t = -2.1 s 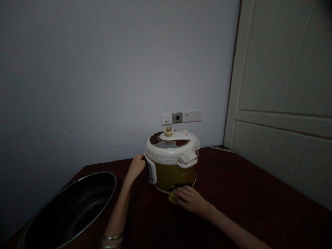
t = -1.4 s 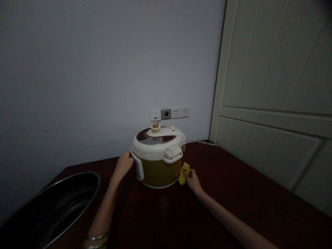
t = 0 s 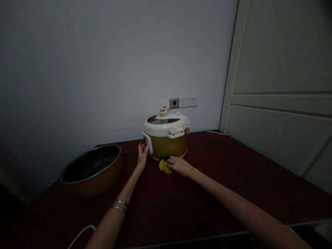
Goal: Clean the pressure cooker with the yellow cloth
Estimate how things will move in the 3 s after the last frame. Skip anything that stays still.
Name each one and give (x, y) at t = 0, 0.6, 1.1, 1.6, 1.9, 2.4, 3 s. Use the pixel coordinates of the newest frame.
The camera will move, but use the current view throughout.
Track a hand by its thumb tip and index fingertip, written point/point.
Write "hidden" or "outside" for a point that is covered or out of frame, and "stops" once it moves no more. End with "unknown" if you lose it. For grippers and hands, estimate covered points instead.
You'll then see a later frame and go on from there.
yellow cloth: (165, 166) (192, 152) (192, 153) (190, 156) (188, 159) stops
right hand: (170, 167)/(167, 167) (192, 154)/(193, 151) (192, 155)/(194, 151) (187, 156)/(188, 156) (186, 159)/(185, 157) stops

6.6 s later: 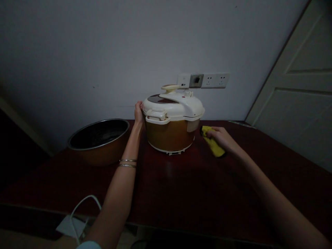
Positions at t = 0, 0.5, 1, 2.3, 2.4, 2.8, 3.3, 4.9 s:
yellow cloth: (213, 142) (193, 164) (183, 157) (191, 165) (184, 163) (178, 166) stops
left hand: (139, 101)/(145, 102) (139, 124)/(142, 123) (149, 141)/(149, 132) unknown
right hand: (205, 134)/(204, 135) (186, 157)/(186, 154) (181, 154)/(183, 153) (185, 155)/(185, 154) (180, 155)/(180, 153) (176, 167)/(178, 156) (186, 164)/(179, 160) (180, 159)/(183, 159)

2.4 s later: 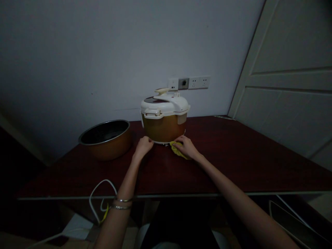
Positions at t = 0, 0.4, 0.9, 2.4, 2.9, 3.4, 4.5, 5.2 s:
yellow cloth: (178, 150) (173, 153) (175, 153) (175, 152) (170, 148) (175, 147) (174, 148) (170, 148)
left hand: (153, 143)/(154, 143) (166, 152)/(165, 155) (164, 150)/(165, 151) (166, 150)/(164, 151) (165, 146)/(160, 147) (167, 145)/(163, 147) (167, 144)/(164, 146) (164, 145)/(160, 146)
right hand: (174, 144)/(174, 143) (171, 153)/(173, 145) (179, 150)/(174, 148) (175, 148)/(177, 148) (171, 144)/(175, 146) (173, 143)/(179, 144) (174, 143)/(179, 144) (170, 144)/(177, 145)

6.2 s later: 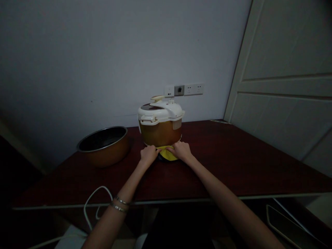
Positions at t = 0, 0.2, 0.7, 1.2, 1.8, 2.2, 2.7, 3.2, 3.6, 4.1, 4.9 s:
yellow cloth: (167, 154) (171, 151) (168, 153) (168, 154) (179, 157) (167, 154) (175, 150) (188, 156) (182, 152) (167, 157) (165, 156)
left hand: (161, 149)/(154, 150) (165, 148)/(158, 150) (162, 149)/(156, 150) (161, 151)/(155, 151) (170, 153)/(164, 153) (160, 150)/(154, 151) (168, 147)/(163, 147) (177, 152)/(175, 156) (155, 145)/(154, 152) (141, 140)/(140, 134) unknown
right hand: (166, 147)/(174, 149) (170, 145)/(178, 147) (166, 146)/(175, 148) (166, 148)/(175, 149) (174, 151)/(182, 152) (165, 148)/(174, 150) (173, 144)/(181, 145) (182, 151)/(179, 149) (175, 147)/(177, 144) (164, 153)/(162, 148) (163, 150)/(165, 150)

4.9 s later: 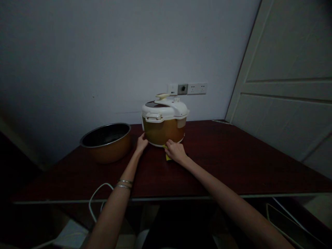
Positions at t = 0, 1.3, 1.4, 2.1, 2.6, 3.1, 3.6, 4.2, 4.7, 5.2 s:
yellow cloth: (169, 154) (177, 152) (185, 149) (186, 143) (173, 143) (171, 137) (167, 144) (167, 146) (168, 124) (165, 125)
right hand: (167, 148)/(168, 148) (175, 146)/(175, 145) (183, 143)/(184, 143) (184, 138)/(184, 137) (171, 138)/(168, 135) (169, 133)/(167, 131) (164, 145)/(161, 144) (156, 152)/(154, 151) (167, 117)/(164, 112) (162, 118)/(158, 118)

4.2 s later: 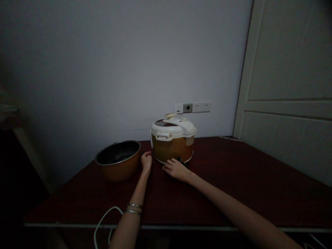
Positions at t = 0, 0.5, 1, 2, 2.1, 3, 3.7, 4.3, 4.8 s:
yellow cloth: (177, 165) (178, 143) (176, 144) (169, 129) (171, 129) (172, 130) (202, 142) (198, 141) (209, 135)
left hand: (150, 157)/(152, 152) (149, 135)/(151, 132) (154, 125)/(156, 123) (157, 138)/(156, 134) (157, 138)/(156, 134) (158, 138)/(157, 134) (152, 123)/(154, 126) (154, 123)/(156, 125) unknown
right hand: (166, 171)/(165, 169) (177, 137)/(175, 132) (173, 137)/(169, 136) (156, 131)/(156, 132) (159, 130)/(159, 133) (159, 131)/(159, 133) (192, 131)/(196, 126) (188, 135)/(191, 125) (200, 132)/(199, 125)

